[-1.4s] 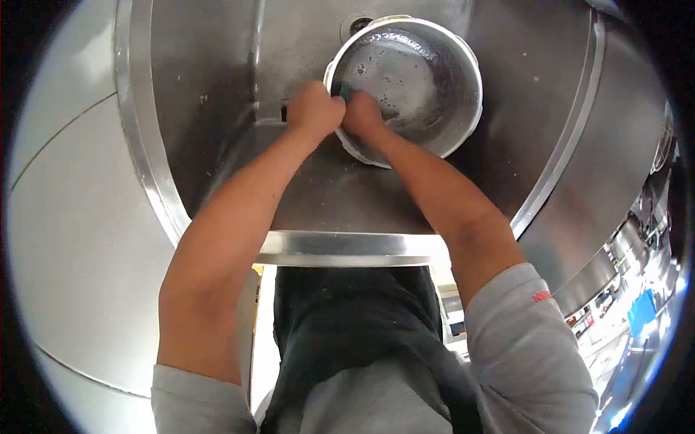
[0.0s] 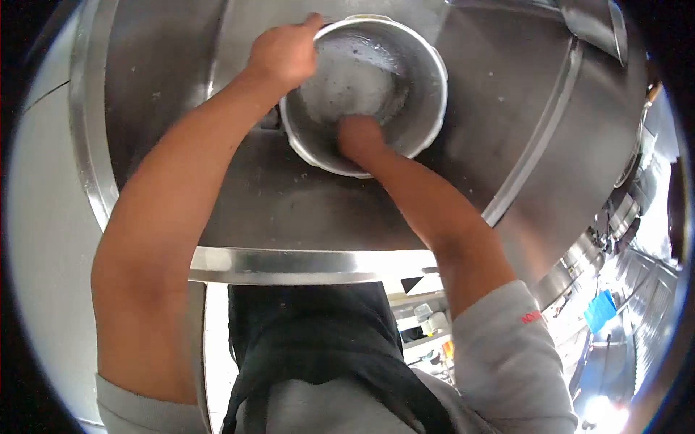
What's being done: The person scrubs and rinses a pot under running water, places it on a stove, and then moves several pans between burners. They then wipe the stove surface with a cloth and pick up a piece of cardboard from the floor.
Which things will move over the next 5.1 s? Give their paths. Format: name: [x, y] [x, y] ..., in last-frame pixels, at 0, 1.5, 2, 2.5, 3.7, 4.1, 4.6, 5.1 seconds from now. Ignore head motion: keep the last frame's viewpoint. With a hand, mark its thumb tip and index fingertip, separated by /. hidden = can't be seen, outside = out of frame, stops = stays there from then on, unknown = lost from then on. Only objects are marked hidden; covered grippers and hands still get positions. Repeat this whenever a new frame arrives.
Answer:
large aluminum pot: [364, 95] [395, 55] [400, 44] [399, 45] [407, 24] [407, 29] [404, 45] [400, 58]
green scouring cloth: hidden [330, 50] [343, 70] [356, 89] [381, 67] outside [423, 6] [431, 62]
left hand: [305, 49]/[314, 22] [323, 52]/[326, 23] [337, 41]/[329, 10] [330, 43]/[321, 11] [346, 30]/[327, 1] [339, 36]/[329, 3] [335, 25]/outside [340, 15]/outside
right hand: [341, 142]/[347, 135] [339, 28]/[345, 26] [344, 36]/[348, 31] [359, 67]/[363, 59] [397, 61]/[396, 61] outside [426, 30]/[421, 21] [416, 86]/[418, 84]

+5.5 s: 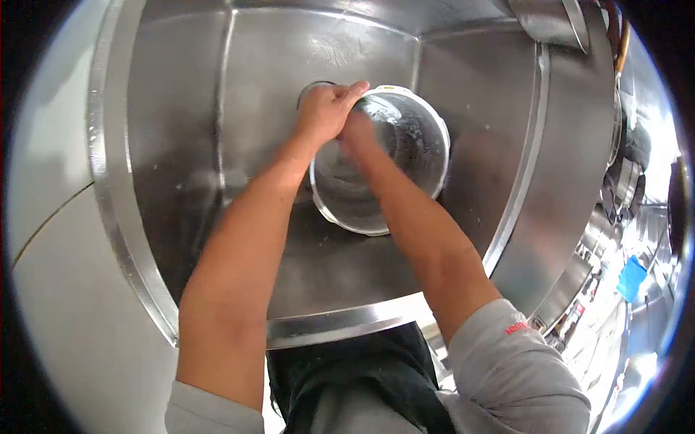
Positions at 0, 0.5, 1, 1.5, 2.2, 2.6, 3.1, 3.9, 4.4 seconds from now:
large aluminum pot: [380, 161] [379, 161] [379, 160] [379, 161] [380, 162] [381, 161] [389, 160] [375, 153] [373, 135]
green scouring cloth: hidden hidden hidden hidden [379, 118] [371, 106] [410, 166] [381, 111] [376, 56]
left hand: [362, 91]/[353, 96] [377, 102]/[368, 101] [378, 100]/[363, 97] [380, 101]/[365, 96] [382, 98]/[366, 99] [363, 86]/[357, 101] [346, 192]/[361, 167] [342, 107]/[321, 129] [324, 127]/[308, 143]
right hand: [329, 115]/[330, 121] [357, 125]/[350, 114] [322, 133]/[319, 120] [330, 133]/[329, 122] [381, 141]/[378, 131] [346, 121]/[343, 125] [418, 167]/[412, 156] [412, 124]/[421, 109] [397, 74]/[412, 50]

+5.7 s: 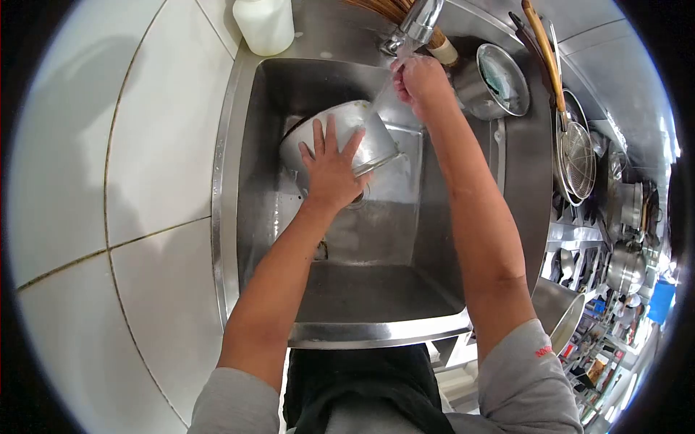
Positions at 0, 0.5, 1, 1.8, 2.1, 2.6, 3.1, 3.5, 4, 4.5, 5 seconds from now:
large aluminum pot: [339, 146] [341, 136] [343, 137] [341, 147] [342, 141] [343, 151] [347, 150] [359, 157] [363, 145] [350, 150] [330, 163]
black abrasive pad: [321, 251] [321, 251] [321, 251] [306, 251] [379, 214] hidden hidden hidden [476, 93] [494, 86] [494, 86]
left hand: [368, 174]/[361, 132] [377, 161]/[378, 119] [367, 155]/[379, 116] [352, 164]/[356, 125] [348, 170]/[352, 129] [349, 181]/[336, 131] [348, 187]/[346, 133] [346, 189]/[357, 136] [369, 185]/[384, 140] [362, 188]/[357, 144] [342, 202]/[326, 158]
right hand: [398, 46]/[391, 67] [369, 90]/[363, 93] [389, 154]/[379, 171] [311, 252]/[312, 244] [381, 220]/[385, 216] [332, 131]/[351, 107] [366, 101]/[371, 98] [381, 116]/[389, 110] [485, 104]/[486, 94] [398, 134]/[380, 151] [352, 115]/[342, 120]

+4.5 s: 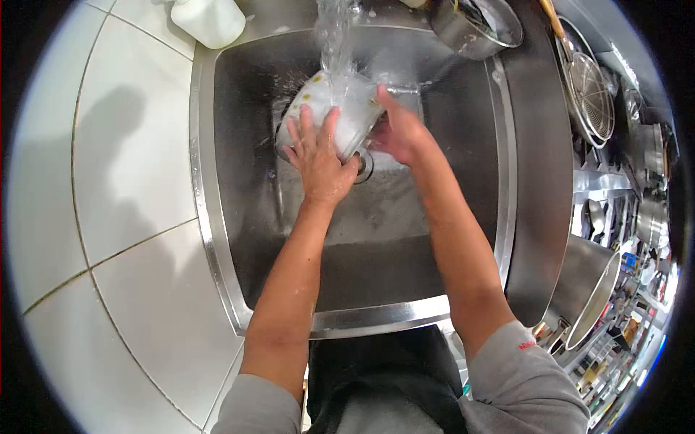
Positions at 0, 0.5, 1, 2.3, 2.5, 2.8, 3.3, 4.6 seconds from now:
large aluminum pot: [329, 119] [312, 138] [328, 137] [328, 142] [351, 159] [365, 125] [379, 150] [328, 150]
left hand: [352, 158]/[334, 111] [331, 177]/[303, 133] [329, 170]/[311, 125] [338, 44]/[340, 30] [392, 20]/[393, 25] [357, 137]/[337, 97] [325, 74]/[315, 80] [305, 173]/[294, 175]
right hand: [379, 92]/[364, 114] [326, 83]/[318, 90] [323, 84]/[320, 89] [351, 131]/[350, 136] [420, 139]/[404, 140] [440, 144]/[414, 140] [433, 147]/[414, 159] [298, 101]/[300, 103]

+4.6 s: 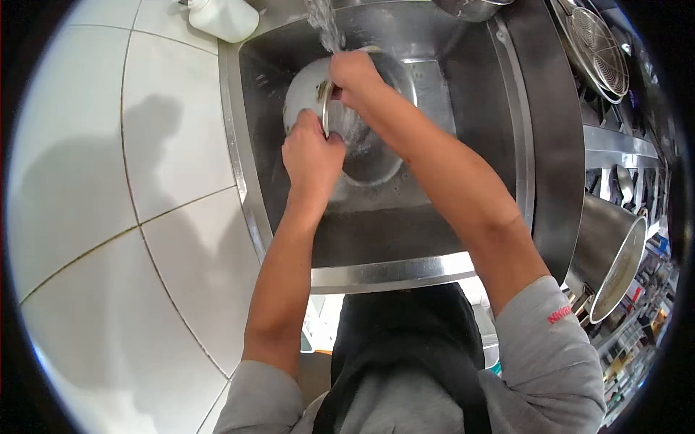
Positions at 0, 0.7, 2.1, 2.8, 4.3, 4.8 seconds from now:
large aluminum pot: [350, 117] [357, 110] [325, 183] [342, 189] [551, 395] [586, 362]
left hand: [327, 137]/[317, 138] [300, 110]/[289, 117] [224, 222]/[259, 191] [279, 241]/[312, 218] [538, 427]/[553, 423] [594, 360]/[595, 341]
right hand: [319, 77]/[322, 79] [363, 117]/[362, 104] [406, 35]/[404, 26] [472, 353]/[474, 335] [526, 397]/[522, 391] [568, 385]/[567, 380]

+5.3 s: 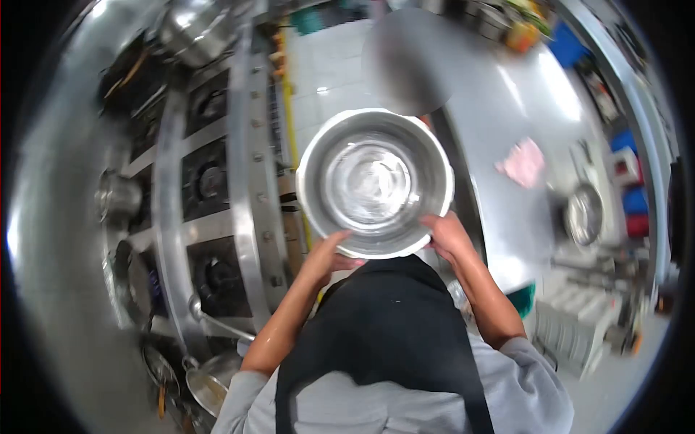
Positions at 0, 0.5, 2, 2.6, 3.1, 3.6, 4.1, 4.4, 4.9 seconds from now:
large aluminum pot: [375, 183] [231, 110] [133, 122] [133, 122] [133, 122] hidden hidden hidden hidden
round metal pressure cooker lid: hidden hidden hidden hidden hidden hidden hidden [275, 142] [320, 101]
left hand: [346, 233]/[350, 236] [227, 160]/[240, 159] [151, 110]/[168, 112] [288, 241]/[295, 254] [301, 170]/[306, 184] [310, 238]/[320, 247] [315, 286]/[325, 296] [319, 279]/[325, 287] [314, 258]/[322, 264]
right hand: [424, 217]/[418, 216] [381, 109]/[378, 108] [391, 102]/[398, 109] [383, 118]/[385, 124] [390, 145]/[392, 152] [344, 158]/[348, 161] [284, 147]/[286, 151] [276, 149]/[278, 152] [339, 106]/[343, 110]

